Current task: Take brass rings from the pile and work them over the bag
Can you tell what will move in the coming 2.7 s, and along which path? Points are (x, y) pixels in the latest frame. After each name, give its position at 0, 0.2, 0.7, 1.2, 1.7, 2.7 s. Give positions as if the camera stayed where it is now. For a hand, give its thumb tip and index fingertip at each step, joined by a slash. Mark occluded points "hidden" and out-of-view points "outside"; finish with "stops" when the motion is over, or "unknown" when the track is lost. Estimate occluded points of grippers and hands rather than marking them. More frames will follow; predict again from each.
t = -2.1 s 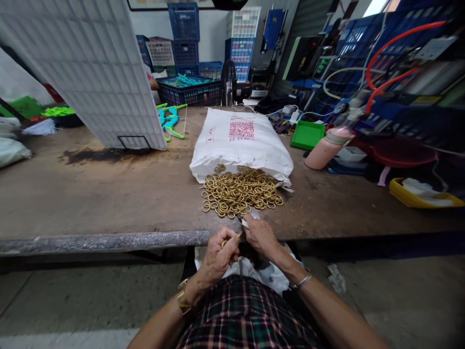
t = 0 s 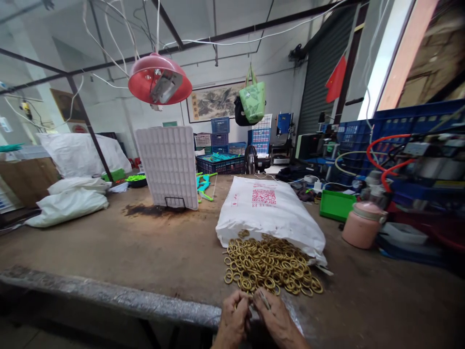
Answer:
small knife with white-wrapped handle: (264, 300) (274, 303) (269, 315) (268, 326) (259, 346) (280, 309)
small bunch of brass rings: hidden hidden hidden hidden (250, 343) outside
left hand: (251, 293)/(252, 305) (258, 300)/(259, 315) (260, 321)/(260, 335) (253, 335)/outside (249, 335)/outside outside
right hand: (253, 292)/(257, 308) (261, 295)/(265, 312) (259, 316)/(264, 327) (258, 324)/(257, 336) outside/(253, 348) (281, 315)/(274, 305)

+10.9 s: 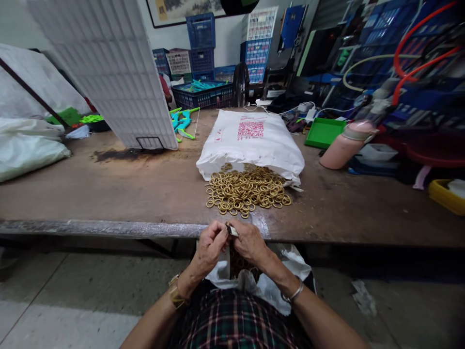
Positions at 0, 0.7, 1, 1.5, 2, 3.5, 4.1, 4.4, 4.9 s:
small knife with white-wrapped handle: (233, 231) (255, 205) (255, 203) (261, 208) (249, 224) (238, 233) (251, 214) (252, 213) (246, 228)
small bunch of brass rings: (228, 231) (232, 249) (230, 255) (230, 251) hidden (231, 235) (228, 258) (226, 255) hidden
brass ring: hidden hidden hidden (255, 212) (236, 229) hidden hidden hidden hidden
brass ring: hidden hidden hidden hidden hidden hidden hidden (244, 214) (234, 228)
left hand: (228, 229)/(227, 238) (234, 241)/(235, 246) (234, 243)/(233, 247) (238, 232)/(237, 237) (236, 226)/(234, 232) (231, 230)/(230, 239) (237, 238)/(239, 247) (232, 237)/(234, 243) (230, 228)/(228, 233)
right hand: (233, 232)/(228, 232) (255, 206)/(257, 206) (258, 207)/(257, 206) (258, 208)/(255, 207) (239, 223)/(238, 228) (241, 239)/(233, 236) (251, 215)/(250, 213) (254, 214)/(251, 213) (234, 227)/(236, 235)

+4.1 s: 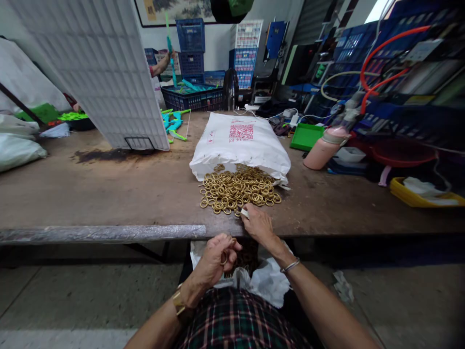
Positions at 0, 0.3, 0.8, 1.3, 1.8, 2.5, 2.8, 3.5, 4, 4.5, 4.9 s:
small knife with white-wrapped handle: (244, 212) (245, 211) (241, 225) (237, 225) (237, 224) (231, 235) (235, 229) (241, 209) (253, 215) (250, 224) (252, 226)
small bunch of brass rings: (225, 255) (223, 252) hidden hidden hidden (224, 237) (226, 246) (222, 263) (223, 234) (227, 241) (229, 240)
brass ring: hidden (238, 213) (229, 226) (226, 230) (226, 230) hidden hidden hidden hidden hidden hidden
brass ring: hidden hidden hidden hidden hidden hidden hidden hidden (240, 220) (240, 236) (241, 233)
left hand: (233, 235)/(235, 244) (228, 234)/(230, 240) (226, 226)/(224, 231) (225, 229)/(225, 235) (226, 231)/(226, 241) (224, 230)/(224, 239) (230, 240)/(229, 248) (228, 242)/(228, 252) (235, 231)/(236, 224) (240, 238)/(242, 230) (244, 235)/(244, 241)
right hand: (244, 214)/(244, 211) (247, 212)/(244, 211) (229, 225)/(231, 233) (227, 224)/(232, 239) (228, 226)/(229, 232) (233, 239)/(227, 239) (238, 233)/(233, 231) (243, 212)/(241, 209) (243, 217)/(241, 222) (240, 232)/(238, 230) (241, 229)/(244, 239)

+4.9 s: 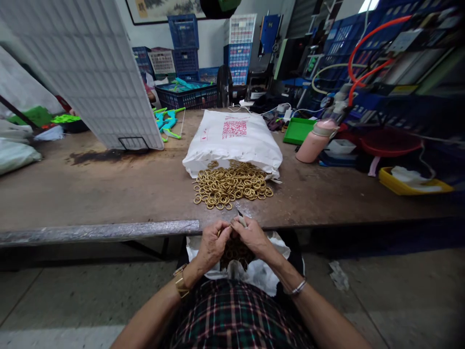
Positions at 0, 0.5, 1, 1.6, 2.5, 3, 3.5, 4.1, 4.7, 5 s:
small knife with white-wrapped handle: (242, 219) (250, 226) (238, 230) (230, 203) (241, 223) (238, 222) (233, 230) (235, 207) (227, 203) (236, 203)
small bunch of brass rings: (219, 233) (227, 232) (234, 231) (220, 254) hidden hidden (226, 229) (219, 247) (216, 249) (213, 237)
left hand: (233, 228)/(234, 233) (239, 225)/(237, 234) (238, 225)/(234, 234) (229, 239)/(230, 241) (228, 222)/(227, 230) (229, 225)/(227, 233) (225, 223)/(224, 231) (225, 232)/(228, 242) (222, 232)/(221, 240) (218, 220)/(217, 223)
right hand: (232, 222)/(235, 231) (242, 224)/(242, 232) (246, 232)/(240, 228) (233, 206)/(232, 203) (233, 221)/(233, 225) (230, 223)/(233, 232) (234, 232)/(230, 234) (235, 210)/(233, 206) (230, 204)/(227, 203) (229, 202)/(227, 206)

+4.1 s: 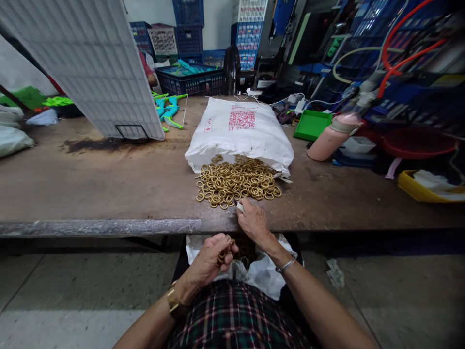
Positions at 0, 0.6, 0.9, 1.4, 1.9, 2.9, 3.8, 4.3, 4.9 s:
small knife with white-wrapped handle: (240, 207) (231, 201) (241, 203) (238, 217) (237, 219) (229, 227) (235, 207) (235, 202) (240, 218)
small bunch of brass rings: (224, 253) (221, 254) (216, 240) (210, 228) (214, 229) (222, 230) (213, 250) (208, 248) (209, 235)
brass ring: hidden hidden (233, 202) (224, 222) (225, 227) hidden hidden hidden hidden
left hand: (231, 237)/(233, 247) (228, 236)/(226, 244) (223, 222)/(221, 225) (221, 221)/(221, 228) (227, 226)/(226, 232) (222, 224)/(220, 233) (219, 229)/(221, 238) (215, 230)/(217, 234) (223, 231)/(225, 222)
right hand: (241, 210)/(238, 206) (234, 203)/(232, 201) (235, 202)/(232, 205) (227, 219)/(228, 229) (228, 222)/(229, 230) (232, 232)/(227, 230) (237, 209)/(237, 205) (232, 204)/(236, 200) (226, 224)/(231, 226)

